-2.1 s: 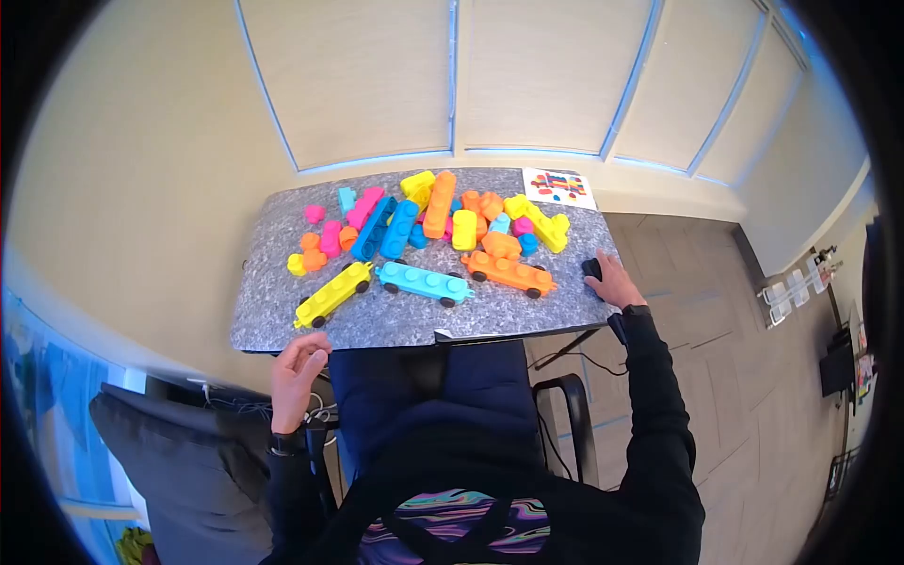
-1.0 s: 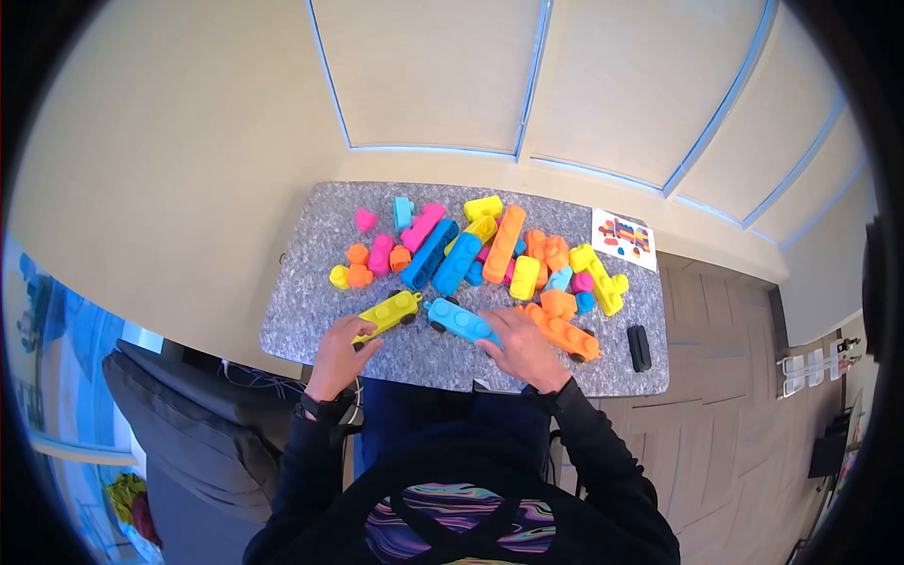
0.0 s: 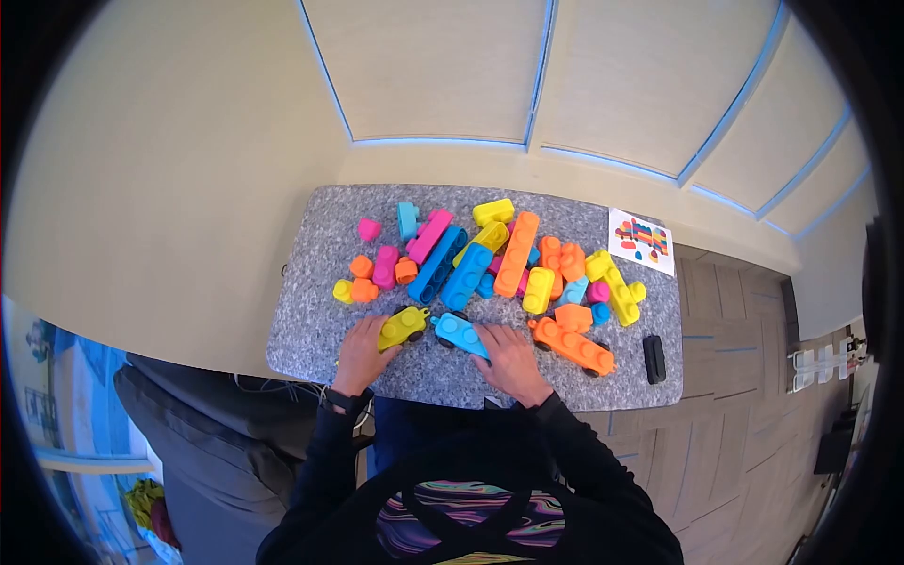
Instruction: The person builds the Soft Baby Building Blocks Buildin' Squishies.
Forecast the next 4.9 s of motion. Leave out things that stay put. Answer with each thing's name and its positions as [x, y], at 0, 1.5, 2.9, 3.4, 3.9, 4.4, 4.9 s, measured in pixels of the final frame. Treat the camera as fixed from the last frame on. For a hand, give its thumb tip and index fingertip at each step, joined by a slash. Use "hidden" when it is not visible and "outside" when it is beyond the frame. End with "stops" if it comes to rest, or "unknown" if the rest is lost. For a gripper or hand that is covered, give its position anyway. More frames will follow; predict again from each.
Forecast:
light blue wheeled train base: [465, 336] [463, 341] [486, 344] stops
left hand: [397, 345]/[386, 315] [384, 346]/[389, 315] [467, 357]/[469, 323] stops
right hand: [475, 355]/[477, 322] [478, 356]/[471, 326] [560, 360]/[569, 337] [577, 366]/[596, 340] [575, 365]/[583, 336] stops

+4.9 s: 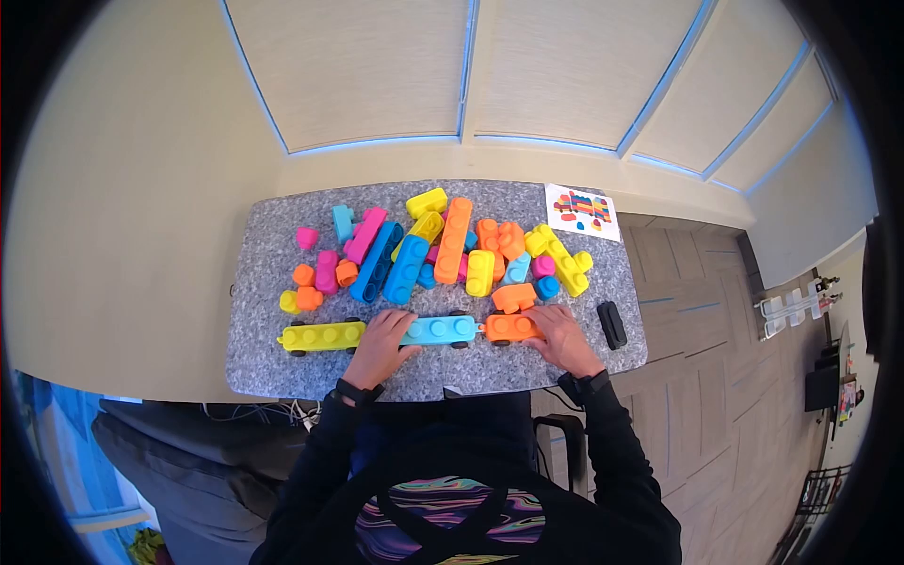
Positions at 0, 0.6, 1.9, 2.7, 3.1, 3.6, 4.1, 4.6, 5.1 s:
orange wheeled train base: [523, 328] [523, 327] [546, 333] stops
long orange four-stud block: [452, 240] [453, 237] [427, 323] [429, 325] [430, 327] [429, 329] [411, 328] stops
blue three-stud block: [405, 268] [405, 268] [405, 268] [405, 268] [405, 268] [408, 266] [405, 264] [527, 307] [533, 323]
left hand: [417, 347]/[414, 313] [454, 275]/[435, 252] [387, 339]/[388, 309] [392, 340]/[388, 310] [392, 343]/[389, 312] [406, 292]/[382, 273] [402, 294]/[380, 269] [497, 326]/[501, 292] [512, 330]/[508, 309]
right hand: [527, 342]/[526, 311] [530, 342]/[531, 311] [474, 335]/[469, 302] [472, 337]/[470, 308] [473, 337]/[471, 311] [472, 338]/[471, 311] [477, 337]/[477, 305] [552, 326]/[563, 279] [556, 338]/[563, 308]

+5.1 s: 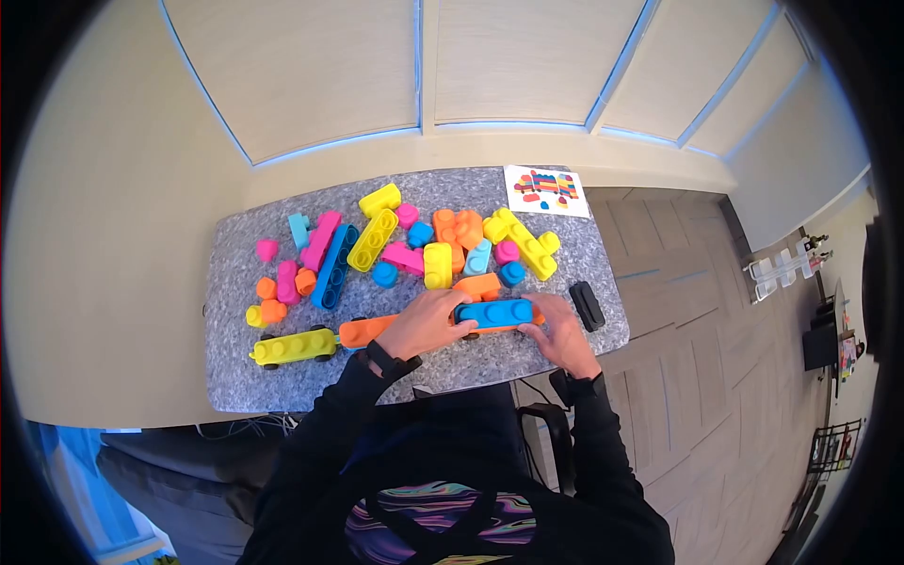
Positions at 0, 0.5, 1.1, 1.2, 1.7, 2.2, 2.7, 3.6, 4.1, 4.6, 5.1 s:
small yellow one-stud block: [548, 242] [548, 242] [548, 242] [548, 242] [549, 243] [564, 271] [539, 306] stops
yellow three-stud block: [371, 240] [371, 240] [371, 240] [371, 240] [371, 240] [371, 240] [371, 240] [371, 240] [374, 239] [373, 225] [403, 293]
left hand: [474, 323]/[468, 301] [472, 322]/[463, 303] [474, 323]/[462, 305] [470, 322]/[459, 306] [472, 331]/[460, 305] [473, 331]/[462, 306] [473, 331]/[462, 304] [442, 299]/[431, 279] [360, 253]/[349, 238] [356, 239]/[349, 235] [374, 306]/[371, 282]
right hand: [523, 327]/[527, 294] [522, 324]/[523, 294] [535, 312]/[533, 288] [555, 277]/[558, 254] [554, 252]/[546, 228] [562, 285]/[564, 259] [539, 320]/[537, 293] [536, 322]/[535, 292] unknown

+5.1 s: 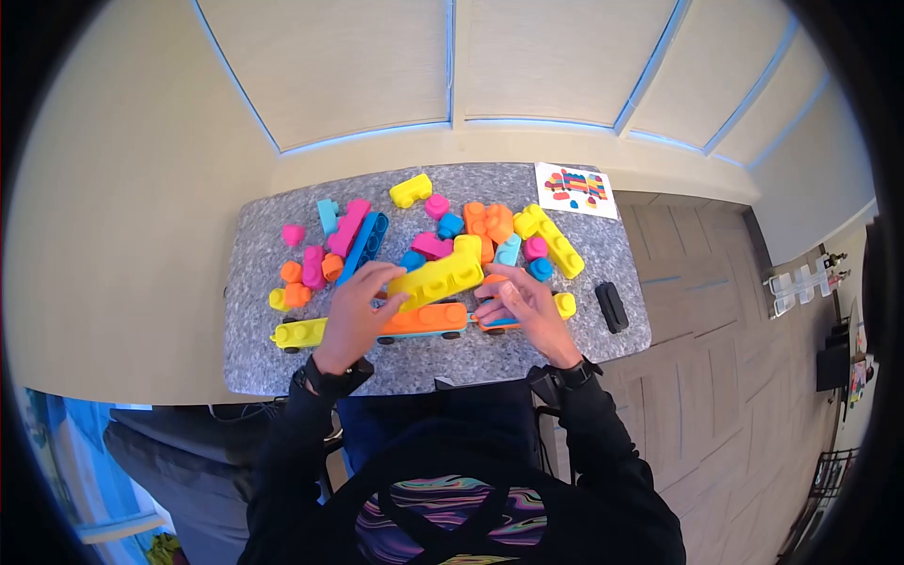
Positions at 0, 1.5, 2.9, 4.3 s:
yellow three-stud block: [435, 280] [426, 313] stops
small blue one-stud block: [412, 260] [412, 260] [398, 258] [372, 319]
left hand: [403, 293]/[401, 269] [399, 328]/[395, 296] [400, 262]/[388, 248] [347, 233]/[326, 232]
right hand: [500, 281]/[485, 268] [459, 325]/[454, 294] stops

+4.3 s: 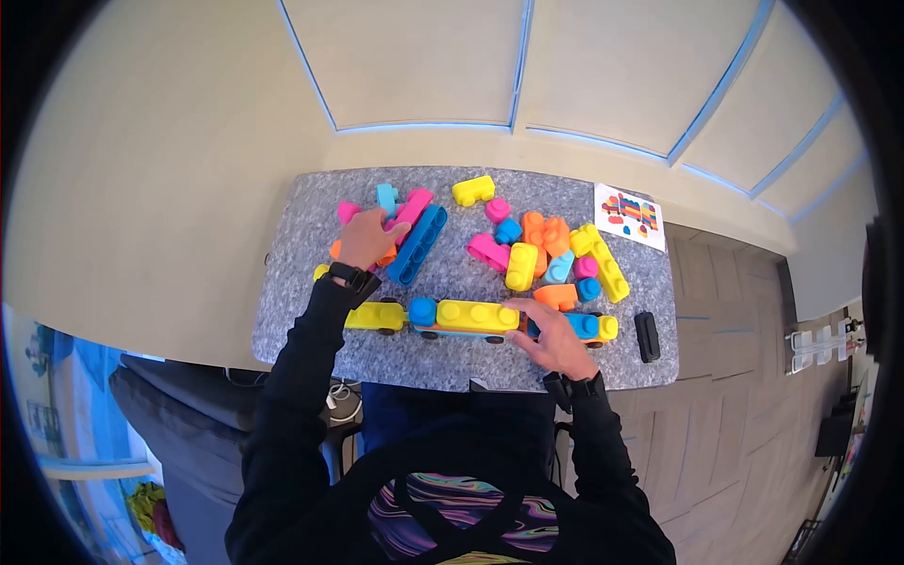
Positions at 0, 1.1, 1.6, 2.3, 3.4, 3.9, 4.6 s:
pink three-stud block: [408, 212] [339, 305] [348, 312] [353, 313] stops
small pink one-stud block: [347, 212] [347, 212] [347, 212] [347, 212] [315, 230] [308, 304] [321, 310]
left hand: [406, 222]/[384, 216] [330, 321]/[328, 287] [340, 323]/[336, 289] [343, 326]/[340, 295] [326, 239]/[313, 220] [314, 315]/[317, 289] [326, 322]/[329, 294]
right hand: [509, 333]/[508, 302] [376, 315]/[368, 279] [388, 320]/[388, 299] [390, 324]/[389, 300] [507, 346]/[508, 327] [511, 331]/[511, 318] [510, 333]/[511, 320]

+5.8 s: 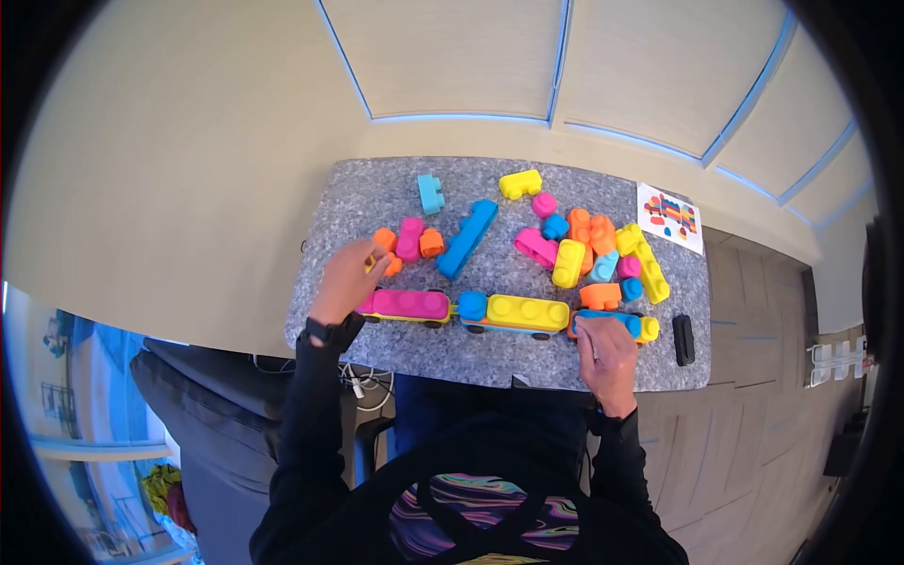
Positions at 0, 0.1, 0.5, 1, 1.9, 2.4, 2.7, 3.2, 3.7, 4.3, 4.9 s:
pink two-stud block: [410, 239] [410, 239] [414, 229] [476, 263] [491, 303] [496, 305] [496, 304] [494, 306] [493, 308] [508, 308] [508, 308]
pink two-stud block: [535, 247] [535, 247] [535, 247] [535, 247] [535, 247] [535, 247] [535, 247] [534, 246] [531, 242] [553, 286] [546, 305]
left hand: [388, 260]/[380, 256] [399, 247]/[388, 240] [421, 253]/[406, 237] [455, 285]/[462, 247] [480, 317]/[488, 282] [486, 315]/[487, 283] [486, 318]/[490, 285] [485, 318]/[488, 285] [484, 318]/[489, 285] [507, 310]/[503, 260] [526, 320]/[529, 289]
right hand: [579, 328]/[580, 317] [577, 331]/[577, 320] [588, 335]/[589, 326] [589, 328]/[591, 319] [587, 327]/[587, 318] [515, 324]/[516, 294] [513, 321]/[512, 292] [543, 254]/[548, 236] [543, 256]/[552, 241] [571, 307]/[576, 272] [563, 328]/[566, 296]

